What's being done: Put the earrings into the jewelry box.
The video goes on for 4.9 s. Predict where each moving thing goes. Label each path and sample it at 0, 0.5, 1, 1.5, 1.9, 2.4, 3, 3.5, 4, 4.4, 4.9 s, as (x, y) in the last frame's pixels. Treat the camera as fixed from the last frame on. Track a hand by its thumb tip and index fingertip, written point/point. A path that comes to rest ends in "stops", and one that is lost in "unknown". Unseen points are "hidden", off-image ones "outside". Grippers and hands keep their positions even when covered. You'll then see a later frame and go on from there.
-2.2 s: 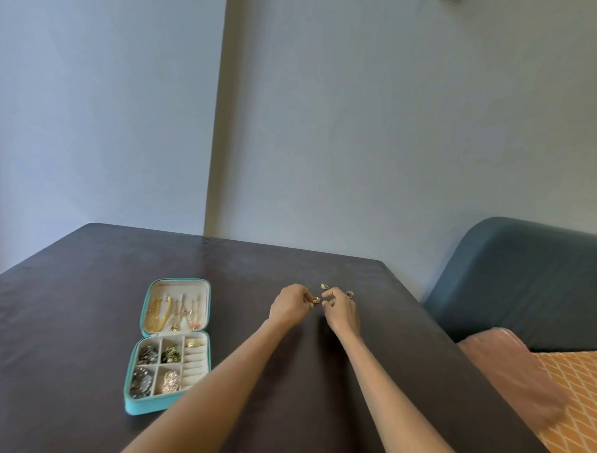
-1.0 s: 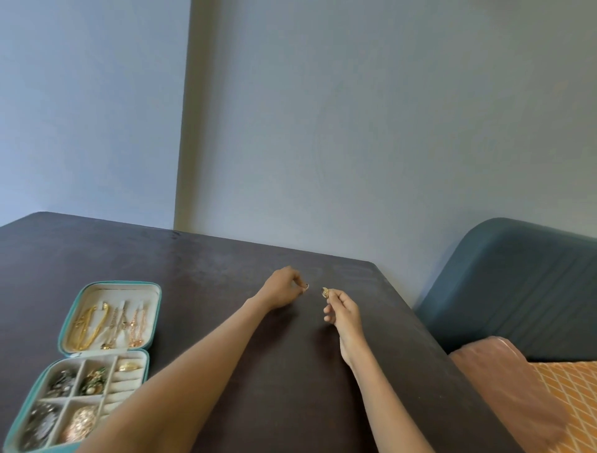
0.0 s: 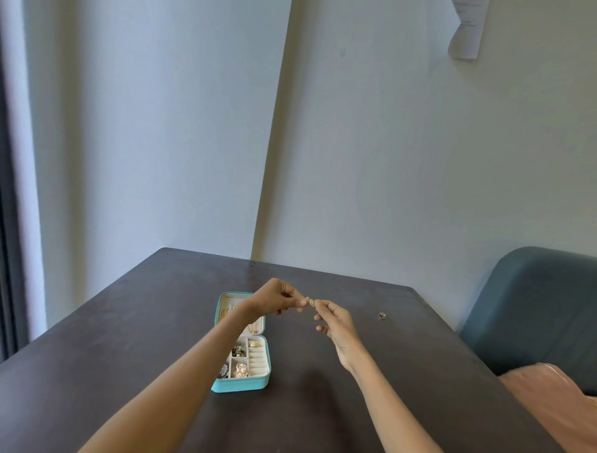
small gold earring: (312, 303) (257, 340) (254, 347) stops
small gold earring: (306, 300) (253, 316) (250, 322) (250, 323) (250, 325) (251, 325) (256, 338) (253, 347) (253, 353) stops
left hand: (307, 303)/(303, 309) (255, 310)/(253, 322) (251, 317)/(250, 329) (252, 319)/(251, 331) (251, 320)/(251, 332) (253, 321)/(251, 333) (257, 341)/(251, 351) (249, 350)/(253, 342) (250, 354)/(256, 349) (244, 338)/(249, 335) (251, 345)/(250, 330)
right hand: (314, 303)/(307, 305) (253, 334)/(252, 347) (254, 338)/(258, 352) (259, 337)/(265, 341) (256, 343)/(266, 342) (262, 330)/(263, 326) (258, 345)/(256, 333) (252, 350)/(253, 339) (260, 346)/(256, 337) (256, 351)/(259, 339) (248, 355)/(264, 337)

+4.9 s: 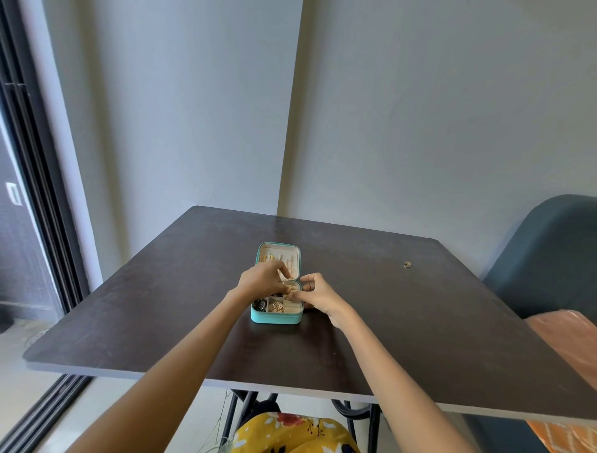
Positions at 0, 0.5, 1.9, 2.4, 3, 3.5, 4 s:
small gold earring: (290, 295) hidden (306, 286) stops
small gold earring: (407, 264) (407, 264) (374, 262) (291, 288) (287, 296) stops
left hand: (290, 288)/(287, 275) (342, 262)/(340, 266) (371, 265)/(369, 264) (287, 291)/(289, 287) stops
right hand: (288, 296)/(300, 281) (360, 273)/(359, 272) (370, 266)/(371, 261) (288, 294)/(292, 290) (288, 302)/(293, 301) (308, 293)/(296, 297) (311, 297)/(292, 300)

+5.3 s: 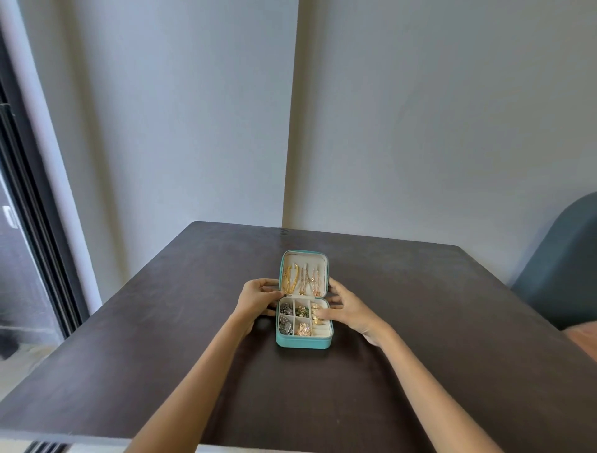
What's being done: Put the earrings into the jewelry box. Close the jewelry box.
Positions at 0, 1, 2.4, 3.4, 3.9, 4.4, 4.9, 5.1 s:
turquoise jewelry box: (304, 306) (304, 307) (305, 308) (306, 313) (308, 325) (307, 325) (317, 303) (315, 298)
left hand: (282, 294)/(281, 286) (281, 295)/(282, 287) (281, 295)/(281, 286) (280, 304)/(279, 290) (279, 320)/(283, 292) (290, 359)/(283, 297) (318, 332)/(293, 285) (322, 325)/(295, 284)
right hand: (312, 316)/(316, 282) (316, 298)/(318, 282) (314, 307)/(321, 280) (329, 295)/(324, 278) (329, 309)/(327, 293) (331, 314)/(324, 302) (332, 294)/(335, 287) (304, 315)/(335, 281)

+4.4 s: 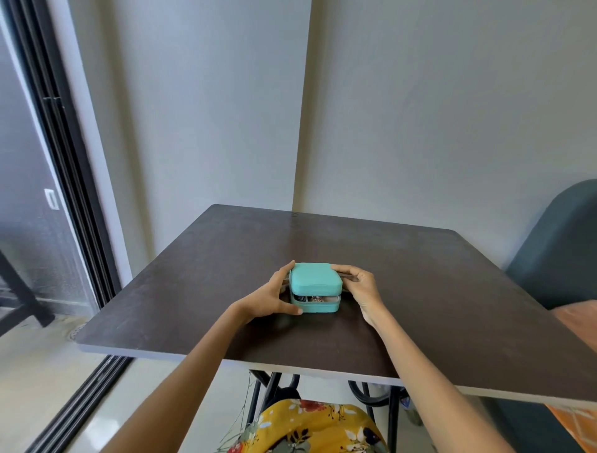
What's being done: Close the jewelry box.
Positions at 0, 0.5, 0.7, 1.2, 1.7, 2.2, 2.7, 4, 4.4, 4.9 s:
turquoise jewelry box: (315, 288) (324, 270) (323, 266) (324, 264) (324, 264) (324, 264) (325, 262) (329, 258) stops
left hand: (301, 311)/(296, 263) (325, 293)/(304, 255) (328, 287)/(305, 255) (330, 286)/(305, 245) (291, 261)/(300, 246) (299, 257)/(304, 258) (297, 260)/(300, 262) (316, 269)/(325, 256) (321, 267)/(324, 259) (331, 270)/(322, 258)
right hand: (336, 279)/(330, 268) (337, 262)/(340, 257) (313, 278)/(340, 252) (319, 280)/(336, 252) (326, 282)/(336, 251) (325, 282)/(336, 252) (325, 279)/(339, 251) (321, 279)/(327, 280) (327, 282)/(331, 278) (363, 264)/(358, 259)

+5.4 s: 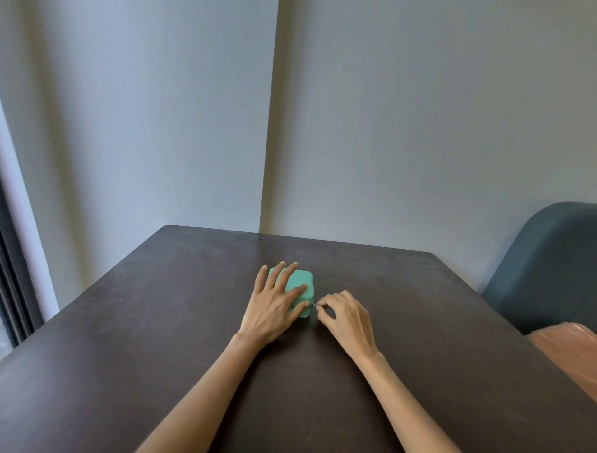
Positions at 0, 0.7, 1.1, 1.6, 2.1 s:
turquoise jewelry box: (292, 292) (293, 291) (292, 291) (274, 272) (254, 235)
left hand: (302, 301)/(299, 295) (303, 294)/(304, 292) (301, 290)/(294, 267) (272, 272)/(258, 257) (247, 239)/(241, 225)
right hand: (320, 310)/(322, 312) (314, 271)/(311, 271) (321, 275)/(320, 277) (284, 266)/(290, 262) (262, 233)/(266, 234)

